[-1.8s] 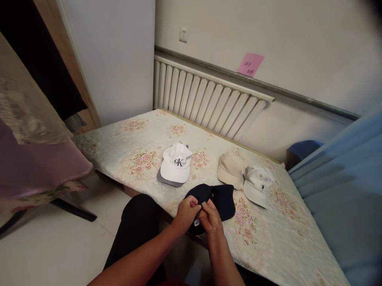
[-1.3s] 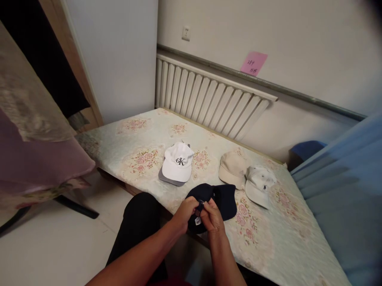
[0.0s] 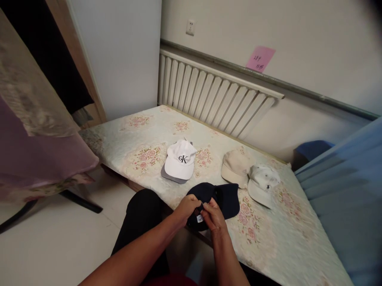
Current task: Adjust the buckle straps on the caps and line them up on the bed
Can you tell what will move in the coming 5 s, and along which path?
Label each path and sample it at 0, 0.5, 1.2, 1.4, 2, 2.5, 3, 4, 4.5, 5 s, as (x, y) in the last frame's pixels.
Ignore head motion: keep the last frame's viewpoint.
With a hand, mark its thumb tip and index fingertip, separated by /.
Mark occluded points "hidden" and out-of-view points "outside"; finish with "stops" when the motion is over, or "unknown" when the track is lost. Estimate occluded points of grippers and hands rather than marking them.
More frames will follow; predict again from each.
navy baseball cap: (213, 203) (213, 202) (213, 201) (212, 200) (214, 198) (214, 198) (214, 193) (225, 191) (227, 192) (231, 189)
left hand: (201, 204)/(198, 205) (200, 204)/(197, 205) (200, 208)/(199, 205) (200, 207)/(199, 204) (194, 205)/(194, 191) (195, 201)/(192, 188) (198, 194)/(193, 186) (204, 214)/(207, 196) (201, 212)/(208, 197) (195, 204)/(205, 189)
right hand: (203, 203)/(204, 196) (204, 203)/(204, 194) (201, 198)/(203, 199) (205, 194)/(204, 202) (204, 195)/(201, 195) (196, 224)/(194, 209) (217, 210)/(212, 197) (238, 188)/(231, 186) (235, 190)/(233, 184) (261, 187)/(256, 180)

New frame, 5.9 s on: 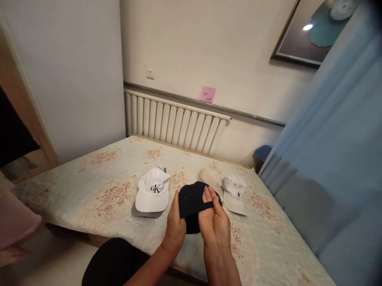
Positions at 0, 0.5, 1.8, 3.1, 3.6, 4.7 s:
navy baseball cap: (196, 203) (194, 206) (199, 207) (190, 217) (203, 217) (194, 222)
left hand: (183, 209)/(178, 191) (182, 216)/(177, 195) (174, 203)/(178, 183) (188, 212)/(189, 198) (180, 219)/(187, 202) (177, 227)/(184, 207)
right hand: (215, 194)/(212, 188) (214, 200)/(207, 193) (222, 190)/(221, 184) (199, 202)/(193, 200) (210, 204)/(207, 199) (208, 210)/(202, 207)

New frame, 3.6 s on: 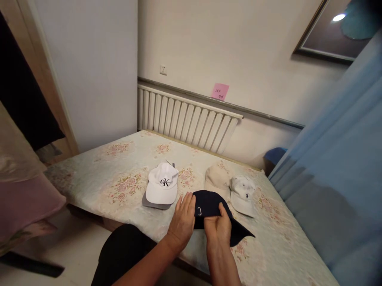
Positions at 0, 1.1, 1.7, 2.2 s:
navy baseball cap: (213, 213) (202, 217) (199, 223) (200, 225)
left hand: (189, 213)/(197, 197) (185, 220)/(193, 202) (182, 215)/(188, 199) (179, 211)/(185, 196)
right hand: (220, 201)/(216, 196) (216, 207)/(210, 203) (227, 244)/(232, 241) (220, 242)/(222, 246)

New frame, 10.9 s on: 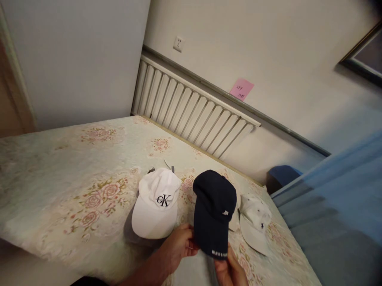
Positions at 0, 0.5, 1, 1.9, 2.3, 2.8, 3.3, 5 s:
navy baseball cap: (214, 211) (204, 173) (198, 178) (199, 183) stops
left hand: (201, 232)/(200, 231) (193, 228)/(192, 229) (193, 227)/(192, 229) (195, 230)/(194, 230) (195, 231)/(194, 231) (194, 232)/(194, 231) (195, 231)/(195, 230) (184, 221)/(184, 223)
right hand: (203, 255)/(201, 250) (208, 192)/(210, 192) (204, 196)/(208, 197) (206, 202)/(207, 205) (205, 204)/(207, 206) (204, 207)/(207, 208) (203, 217)/(205, 213) unknown

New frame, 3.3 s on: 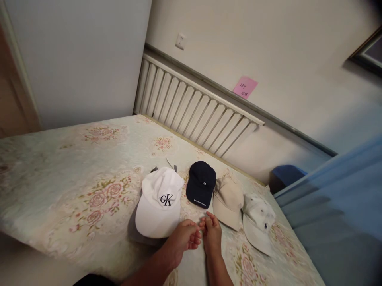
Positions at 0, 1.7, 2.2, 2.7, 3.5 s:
left hand: (198, 231)/(198, 230) (188, 221)/(188, 223) (191, 221)/(194, 222) (189, 220)/(192, 219) (189, 227)/(194, 228)

